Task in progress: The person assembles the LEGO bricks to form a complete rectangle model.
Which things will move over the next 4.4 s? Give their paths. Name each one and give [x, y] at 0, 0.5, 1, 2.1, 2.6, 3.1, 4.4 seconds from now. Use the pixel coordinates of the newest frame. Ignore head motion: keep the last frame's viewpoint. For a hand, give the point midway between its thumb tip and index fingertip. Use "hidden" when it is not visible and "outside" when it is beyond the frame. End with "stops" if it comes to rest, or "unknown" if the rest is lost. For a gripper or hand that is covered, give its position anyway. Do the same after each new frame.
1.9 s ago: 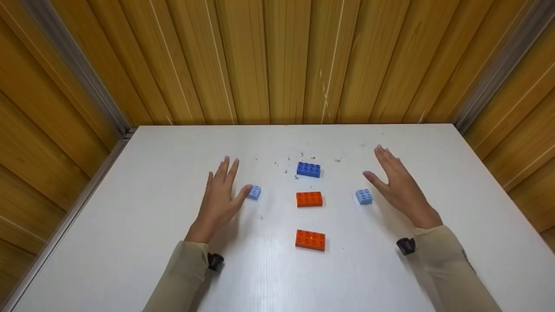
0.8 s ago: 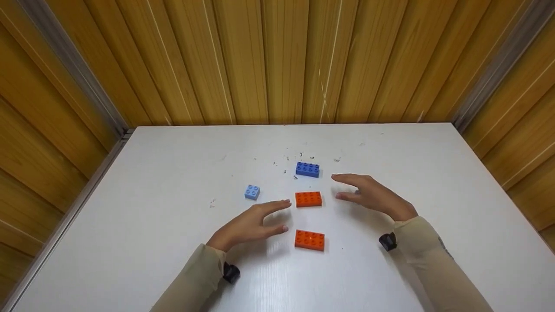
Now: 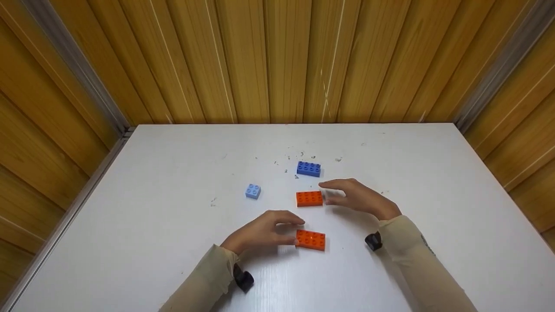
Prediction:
orange 2x4 LEGO brick: [310, 239] [310, 239] [310, 240] [308, 239] [306, 237] [303, 235] [300, 231]
orange 2x4 LEGO brick: [310, 198] [310, 198] [310, 199] [312, 202] [313, 203] [316, 204] [320, 207]
right hand: [328, 197] [321, 200] [320, 202] [321, 204] [323, 207] [326, 209] [330, 212]

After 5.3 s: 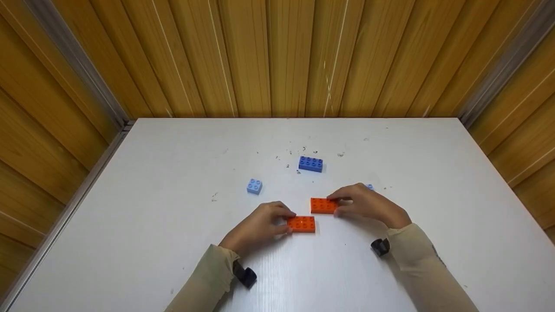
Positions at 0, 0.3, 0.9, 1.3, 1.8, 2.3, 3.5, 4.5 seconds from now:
left hand: [298, 227] [298, 226] [298, 223] [298, 222] [298, 221] [298, 220] [298, 216] [297, 214]

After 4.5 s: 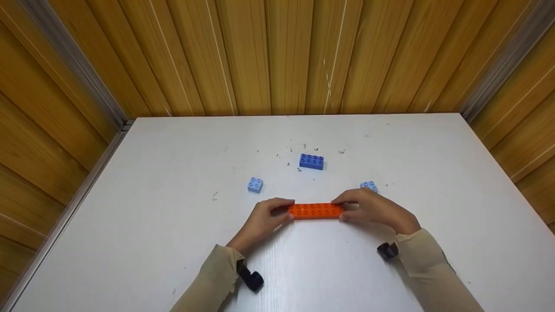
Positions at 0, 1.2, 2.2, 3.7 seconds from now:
right hand: [340, 216] [338, 200] [334, 182] [325, 165]

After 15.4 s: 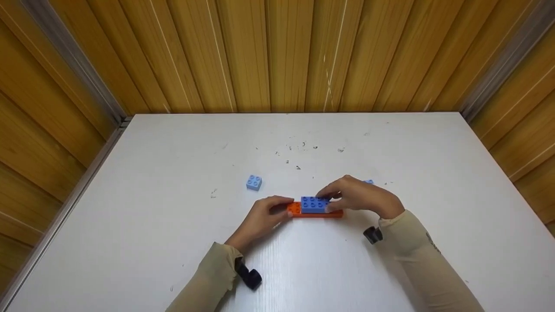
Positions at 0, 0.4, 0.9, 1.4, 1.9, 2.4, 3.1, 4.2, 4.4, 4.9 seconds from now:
left hand: [297, 210] [297, 210] [302, 207] [309, 205] stops

